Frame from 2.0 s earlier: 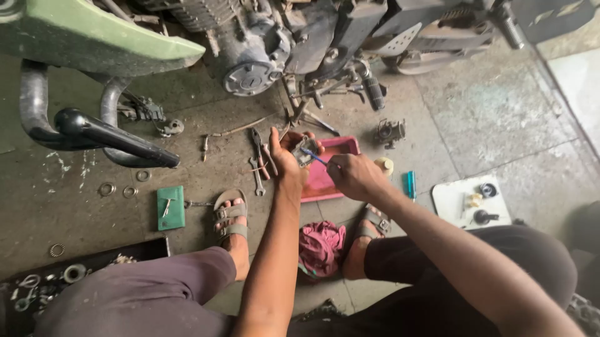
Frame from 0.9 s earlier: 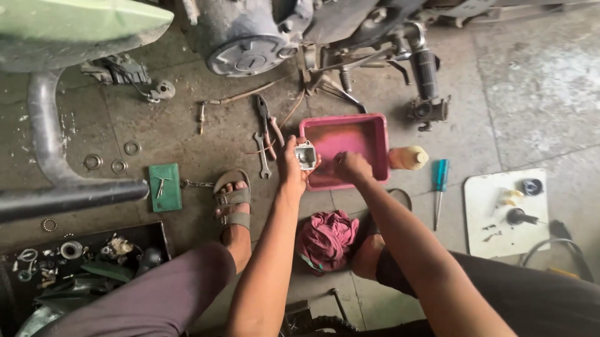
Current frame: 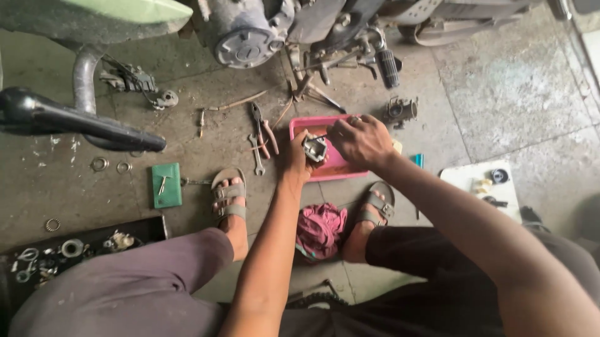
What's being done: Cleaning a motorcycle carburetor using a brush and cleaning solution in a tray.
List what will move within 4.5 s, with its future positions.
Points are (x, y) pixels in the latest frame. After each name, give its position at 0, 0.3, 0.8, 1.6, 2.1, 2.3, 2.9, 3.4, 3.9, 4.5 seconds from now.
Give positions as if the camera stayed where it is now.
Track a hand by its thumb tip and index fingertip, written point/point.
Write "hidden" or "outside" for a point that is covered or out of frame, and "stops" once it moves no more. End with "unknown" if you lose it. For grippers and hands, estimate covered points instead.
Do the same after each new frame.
metal carburetor float bowl: (315, 150) (315, 151) (308, 147) (303, 146) (306, 156) (307, 155) (308, 156) (304, 157) (293, 162) (305, 158)
blue toothbrush: (333, 136) (339, 137) (336, 149) (319, 158) (325, 130) (321, 136) (327, 132) (321, 136) (313, 137) (328, 146)
left hand: (304, 128)/(319, 135) (305, 133)/(315, 139) (301, 126)/(313, 135) (292, 134)/(301, 132) (291, 143)/(302, 145) (296, 141)/(304, 142) (297, 141)/(305, 143) (292, 150)/(296, 155) (277, 148)/(289, 148) (283, 136)/(301, 143)
right hand: (336, 134)/(336, 131) (339, 143)/(342, 142) (336, 142)/(343, 145) (320, 158)/(326, 159) (324, 136)/(328, 138) (324, 136)/(331, 136) (324, 139)/(331, 131) (319, 139)/(327, 139) (309, 136)/(315, 138) (327, 147)/(329, 145)

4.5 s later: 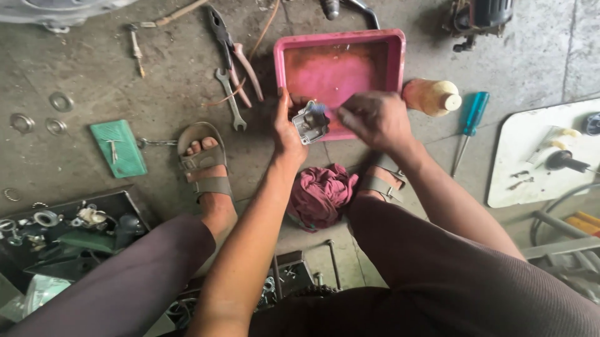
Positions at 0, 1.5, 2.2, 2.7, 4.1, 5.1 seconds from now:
metal carburetor float bowl: (310, 123) (304, 112) (303, 117) (307, 111) (309, 123) (301, 119)
blue toothbrush: (343, 112) (334, 140) (338, 122) (349, 122) (356, 105) (353, 89)
left hand: (280, 90)/(306, 100) (262, 90)/(297, 91) (253, 92)/(295, 91) (257, 91)/(297, 98) (276, 80)/(315, 107) (287, 96)/(304, 102)
right hand: (341, 114)/(346, 110) (326, 141)/(333, 138) (332, 128)/(343, 126) (343, 122)/(359, 122) (348, 112)/(355, 108) (356, 95)/(352, 83)

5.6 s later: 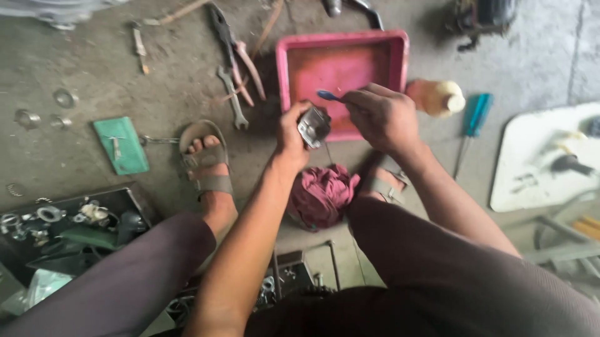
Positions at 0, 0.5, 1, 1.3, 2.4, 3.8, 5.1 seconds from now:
metal carburetor float bowl: (313, 126) (314, 125) (324, 98) (317, 107) (306, 114) (314, 133) (286, 106)
blue toothbrush: (350, 103) (380, 86) (356, 111) (370, 101) (388, 90) (339, 126) (354, 127)
left hand: (305, 98)/(317, 102) (305, 94)/(315, 101) (309, 86)/(319, 90) (306, 89)/(323, 96) (290, 88)/(307, 102) (293, 100)/(323, 126) (259, 91)/(289, 86)
right hand: (351, 106)/(346, 95) (378, 96)/(365, 85) (361, 113)/(346, 112) (364, 105)/(366, 104) (384, 94)/(386, 87) (338, 130)/(347, 118) (344, 127)/(362, 124)

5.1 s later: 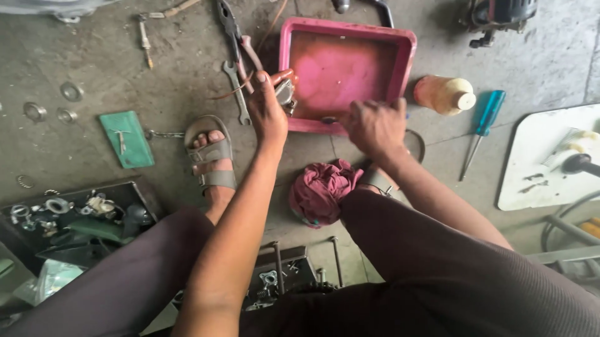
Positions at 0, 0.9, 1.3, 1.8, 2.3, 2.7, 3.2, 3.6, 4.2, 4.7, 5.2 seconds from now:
metal carburetor float bowl: (284, 94) (309, 113) (310, 112) (312, 106) (297, 96) (309, 116) (314, 126) (314, 120) (304, 116) (301, 115) (315, 129)
blue toothbrush: (352, 119) (340, 114) (351, 111) (346, 108) (370, 88) (347, 122) (352, 98) (343, 105) (360, 80) (348, 123) (343, 114)
pink plastic tray: (345, 79) (337, 98) stops
left hand: (257, 77)/(288, 73) (296, 85)/(317, 92) (292, 79)/(321, 90) (291, 77)/(322, 90) (280, 77)/(296, 78) (300, 80)/(313, 91) (306, 83)/(323, 113) (282, 80)/(328, 114) (267, 82)/(313, 98) (270, 71)/(304, 87) (286, 76)/(333, 117)
right hand: (341, 118)/(360, 117) (332, 121)/(353, 109) (347, 109)/(373, 98) (343, 109)/(368, 96) (352, 93)/(379, 88) (334, 120)/(338, 114) (349, 104)/(369, 94) (338, 107)/(357, 98) (353, 82)/(373, 82) (337, 122)/(343, 108) (336, 113)/(358, 99)

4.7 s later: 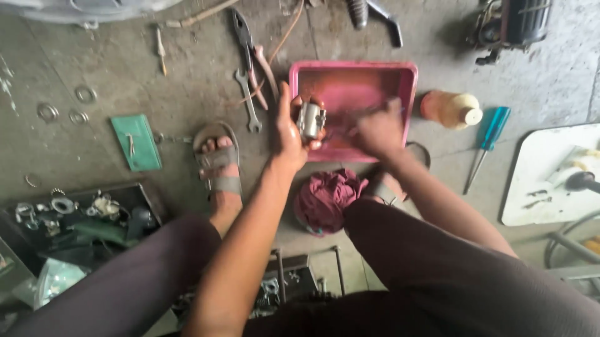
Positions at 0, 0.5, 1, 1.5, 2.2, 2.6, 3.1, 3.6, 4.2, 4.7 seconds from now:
metal carburetor float bowl: (311, 121) (325, 135) (320, 126) (315, 124) (295, 79) (310, 104) (318, 100) (319, 101) (303, 99) (305, 108)
blue toothbrush: (356, 129) (354, 121) (377, 108) (386, 114) (352, 66) (345, 103) (349, 103) (347, 98) (362, 88) (353, 104)
left hand: (283, 77)/(315, 94) (299, 82)/(343, 123) (284, 79)/(338, 115) (310, 86)/(328, 98) (282, 58)/(294, 55) (304, 77)/(317, 82) (314, 82)/(324, 90) (310, 89)/(318, 88) (295, 82)/(303, 80) (290, 82)/(301, 76)
right hand: (345, 128)/(351, 115) (347, 119)/(369, 107) (362, 118)/(381, 108) (368, 111)/(389, 105) (340, 67)/(339, 64) (346, 104)/(361, 101) (350, 110)/(363, 104) (346, 111)/(360, 102) (350, 88)/(369, 86) (350, 108)/(343, 103)

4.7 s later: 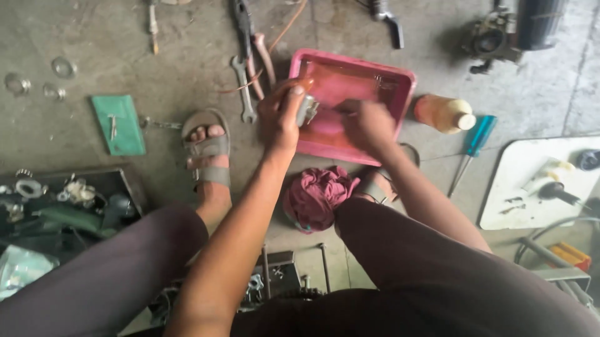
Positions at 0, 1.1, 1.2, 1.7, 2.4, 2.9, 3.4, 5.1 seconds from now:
metal carburetor float bowl: (307, 110) (311, 116) (312, 120) (309, 116) (307, 112) (312, 118) (311, 115) (361, 91)
blue toothbrush: (347, 112) (346, 111) (364, 108) (365, 107) (343, 112) (337, 116) (333, 110) hidden
left hand: (295, 83)/(305, 79) (305, 96)/(315, 99) (306, 95)/(315, 99) (298, 93)/(312, 96) (294, 92)/(306, 93) (296, 97)/(311, 97) (290, 97)/(303, 101) (339, 50)/(353, 63)
right hand: (344, 116)/(337, 110) (341, 116)/(346, 117) (355, 105)/(359, 105) (358, 104)/(366, 109) (337, 112)/(349, 109) (337, 110)/(346, 108) (332, 105)/(346, 106) unknown

